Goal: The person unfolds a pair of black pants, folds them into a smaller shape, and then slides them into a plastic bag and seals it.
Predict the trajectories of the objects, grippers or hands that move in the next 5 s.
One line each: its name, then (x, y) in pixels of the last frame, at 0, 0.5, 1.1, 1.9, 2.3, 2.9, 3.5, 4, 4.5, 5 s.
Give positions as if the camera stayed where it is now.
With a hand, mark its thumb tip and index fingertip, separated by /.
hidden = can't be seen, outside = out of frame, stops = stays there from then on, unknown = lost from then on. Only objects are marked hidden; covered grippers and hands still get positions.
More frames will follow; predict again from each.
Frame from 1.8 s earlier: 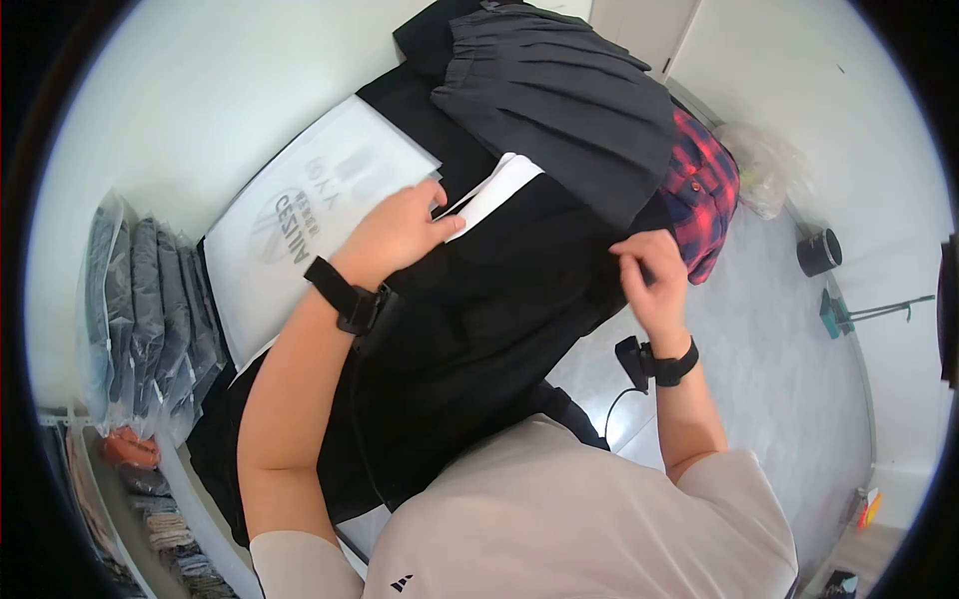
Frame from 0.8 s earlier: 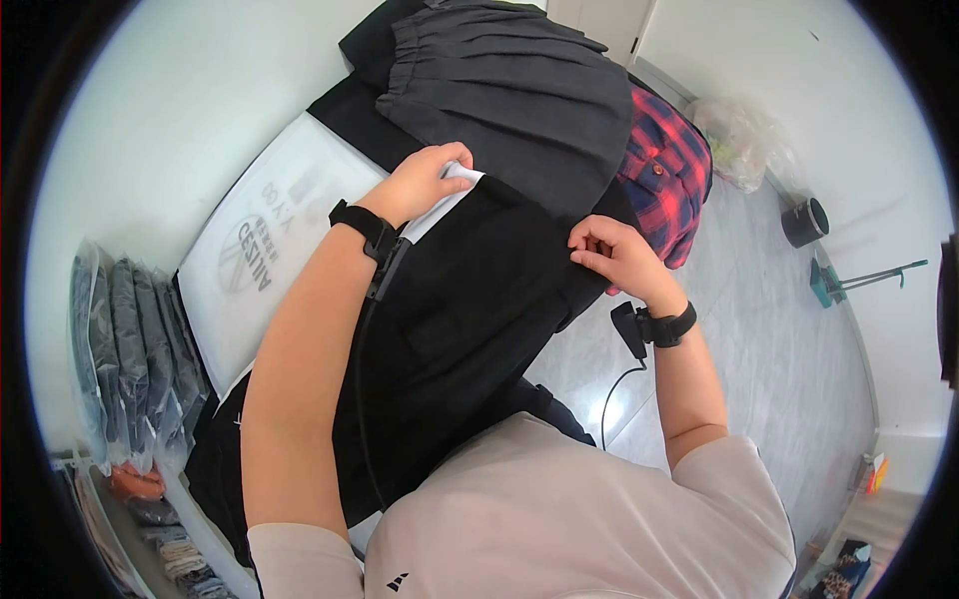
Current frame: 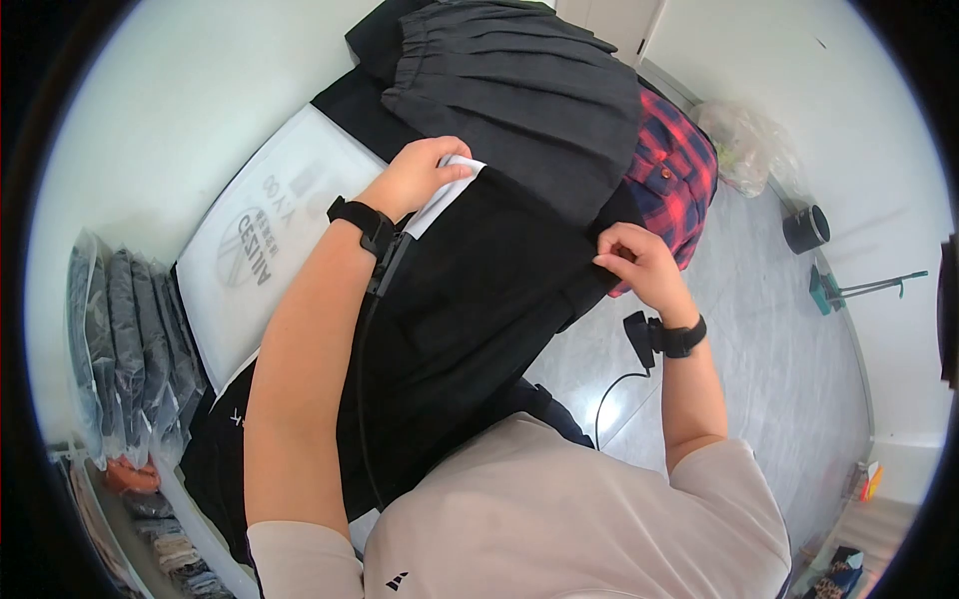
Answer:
black pants with white side stripes: (405, 338) (377, 343) (342, 381) (316, 402) (316, 402) (330, 388) (322, 393) (313, 403) (265, 445) (291, 456)
left hand: (467, 173)/(466, 167) (389, 193)/(382, 196) (304, 336)/(295, 317) (358, 463)/(325, 427) (358, 462)/(326, 426) unknown
right hand: (597, 262)/(605, 257) (514, 319)/(505, 289) (455, 360)/(421, 319) (407, 363)/(361, 334) (419, 371)/(369, 338) (444, 309)/(419, 241) (551, 265)/(530, 260) (470, 306)/(463, 293) (337, 424)/(307, 382) (367, 441)/(307, 423)

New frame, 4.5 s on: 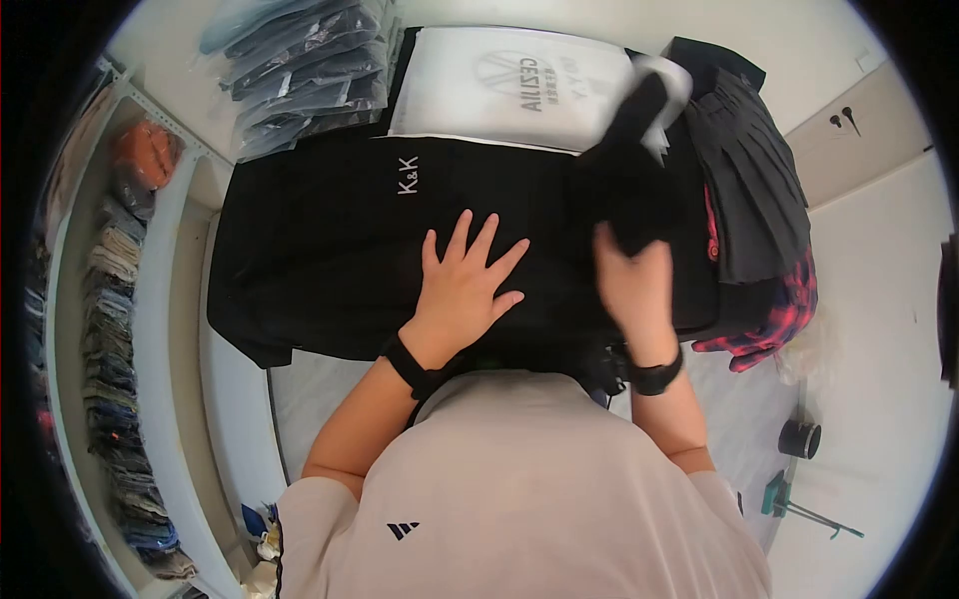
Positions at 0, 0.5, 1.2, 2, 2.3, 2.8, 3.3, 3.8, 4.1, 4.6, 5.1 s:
black pants with white side stripes: (465, 202) (442, 240) (429, 247) (420, 235) (407, 229) (457, 233) (511, 233) (529, 233) (519, 227) (526, 224) (531, 223)
left hand: (515, 296)/(522, 245) (518, 297)/(506, 264) (393, 310)/(379, 273) (385, 309)/(387, 303) (389, 303)/(382, 259) (432, 269)/(437, 221) (489, 283)/(495, 241) stops
right hand: (593, 243)/(606, 196) (559, 282)/(556, 221) (570, 291)/(544, 239) (425, 151)/(443, 140) (426, 306)/(415, 228) (521, 222)/(520, 176) (715, 272)/(714, 260) (733, 209)/(724, 212) (702, 197)/(701, 184) (711, 180)/(716, 186) (717, 185)/(727, 181)

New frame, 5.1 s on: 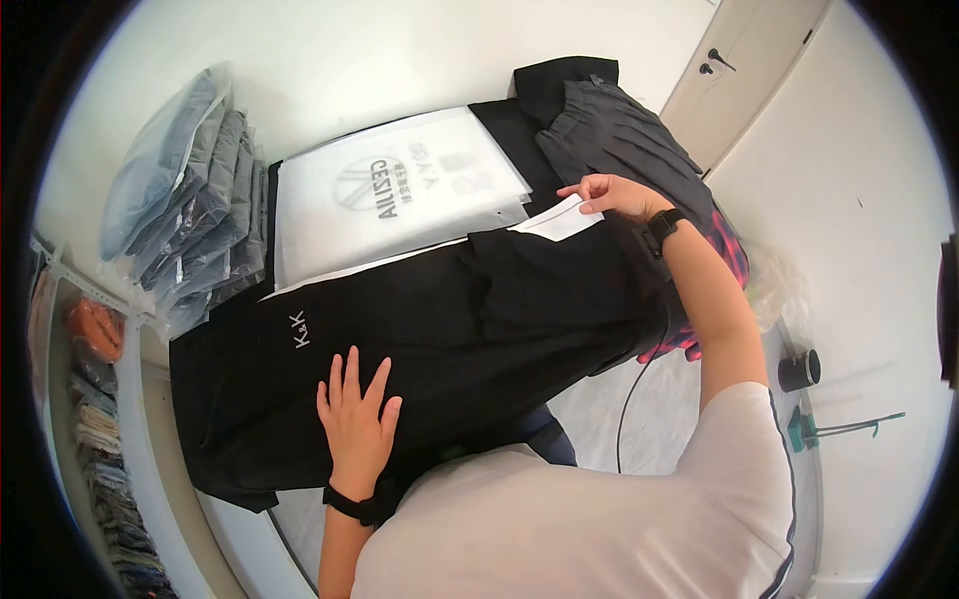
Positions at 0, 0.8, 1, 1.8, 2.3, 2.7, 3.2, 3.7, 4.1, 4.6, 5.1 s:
black pants with white side stripes: (417, 329) (419, 328) (423, 328) (429, 333) (429, 332) (427, 331) (405, 342) (328, 361) (341, 373) (313, 399) (323, 391)
right hand: (583, 213)/(591, 203) (595, 226)/(589, 204) (632, 325)/(608, 284) (638, 313)/(613, 279) (631, 271)/(635, 270) (639, 301)/(614, 291) (601, 284)/(583, 267) (363, 398)/(329, 361) (460, 383)/(428, 327) (422, 412)/(378, 361) (374, 420)/(336, 381)

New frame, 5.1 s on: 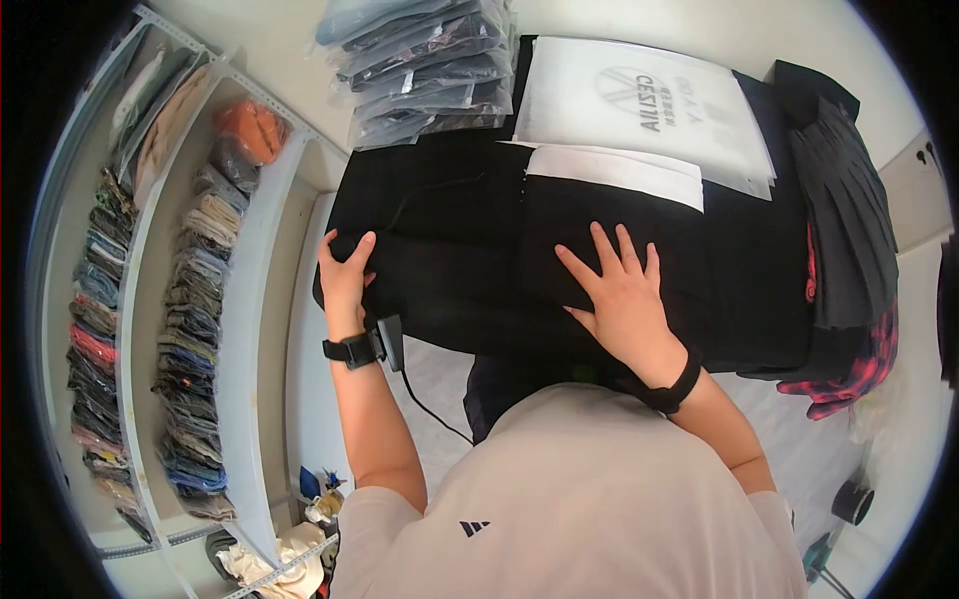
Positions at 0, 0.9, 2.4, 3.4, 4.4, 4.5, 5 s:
black pants with white side stripes: (539, 255) (536, 251) (632, 216) (592, 238) (592, 241) (602, 235) (627, 231)
left hand: (372, 233)/(335, 231) (374, 210)/(359, 231) (650, 313)/(680, 264) (525, 303)/(513, 267) (530, 299)/(528, 234) (587, 302)/(595, 221) (645, 338)/(694, 272)

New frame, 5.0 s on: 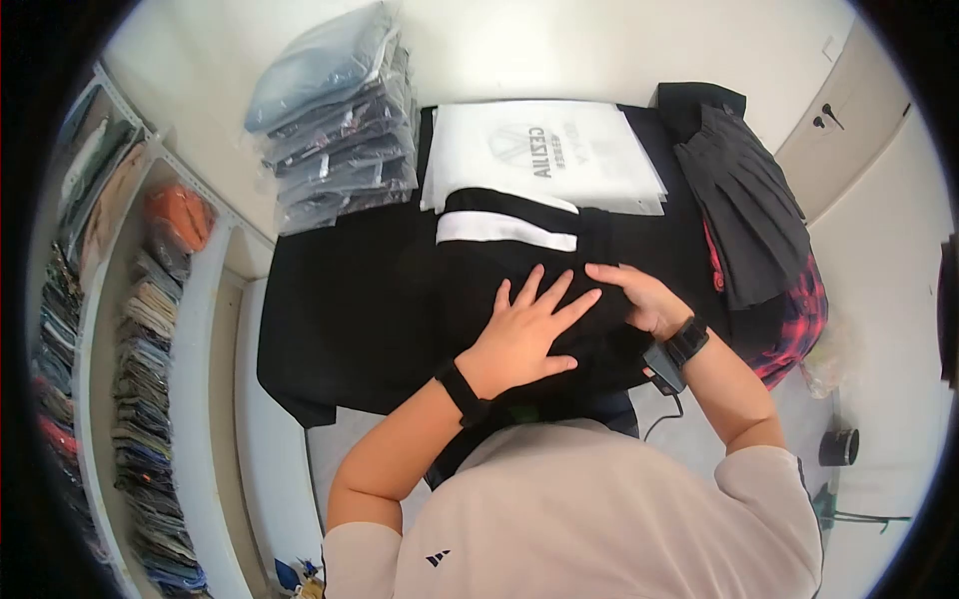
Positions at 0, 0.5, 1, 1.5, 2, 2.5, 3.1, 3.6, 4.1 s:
black pants with white side stripes: (527, 273) (677, 291) (708, 312) (773, 319) (767, 330) (691, 333) (645, 348) (664, 337) (736, 317)
frosted plastic bag with logo: (539, 153) (545, 151) (551, 155) (568, 193) (559, 196) (569, 201) (585, 195) (573, 195) (569, 201)
left hand: (567, 362)/(596, 294) (449, 206)/(451, 194) (448, 199)/(444, 196) (494, 228)/(514, 205) (504, 246)/(506, 241) (582, 293)/(589, 280) (575, 267)/(591, 234) (542, 262)/(587, 229) (650, 323)/(643, 281)
right hand: (589, 267)/(574, 273) (726, 327)/(719, 307) (748, 353)/(738, 332) (813, 379)/(796, 346) (814, 390)/(799, 354) (748, 365)/(726, 347) (699, 351)/(689, 331) (719, 332)/(707, 316) (790, 329)/(776, 307)

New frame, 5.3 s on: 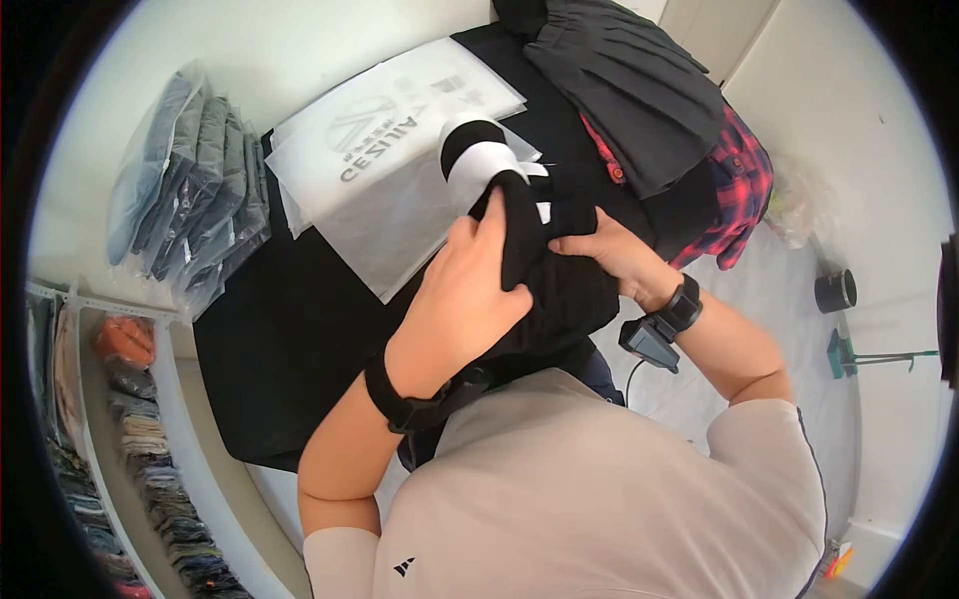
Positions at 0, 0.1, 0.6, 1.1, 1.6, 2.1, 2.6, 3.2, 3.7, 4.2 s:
black pants with white side stripes: (532, 243) (543, 236) (545, 228) (575, 239) (514, 264) (463, 277) (470, 222) (456, 111) (505, 102) (466, 136)
frosted plastic bag with logo: (390, 168) (390, 168) (390, 168) (378, 175) (362, 177) (354, 143) (323, 147) (455, 51) (482, 87) (459, 136)
left hand: (517, 292)/(494, 198) (547, 289)/(523, 195) (580, 323)/(577, 242) (407, 262)/(408, 250) (374, 262)/(393, 239) (355, 243)/(342, 156) (425, 254)/(487, 179) (386, 215)/(400, 141) (427, 260)/(408, 196) (405, 297)/(392, 242)
right hand: (552, 243)/(550, 216) (554, 244)/(547, 215) (581, 237)/(560, 227) (619, 250)/(600, 216) (552, 269)/(548, 194) (516, 300)/(500, 208) (494, 220)/(479, 186) (485, 105)/(503, 37) (522, 88)/(554, 28) (475, 110)/(491, 56)

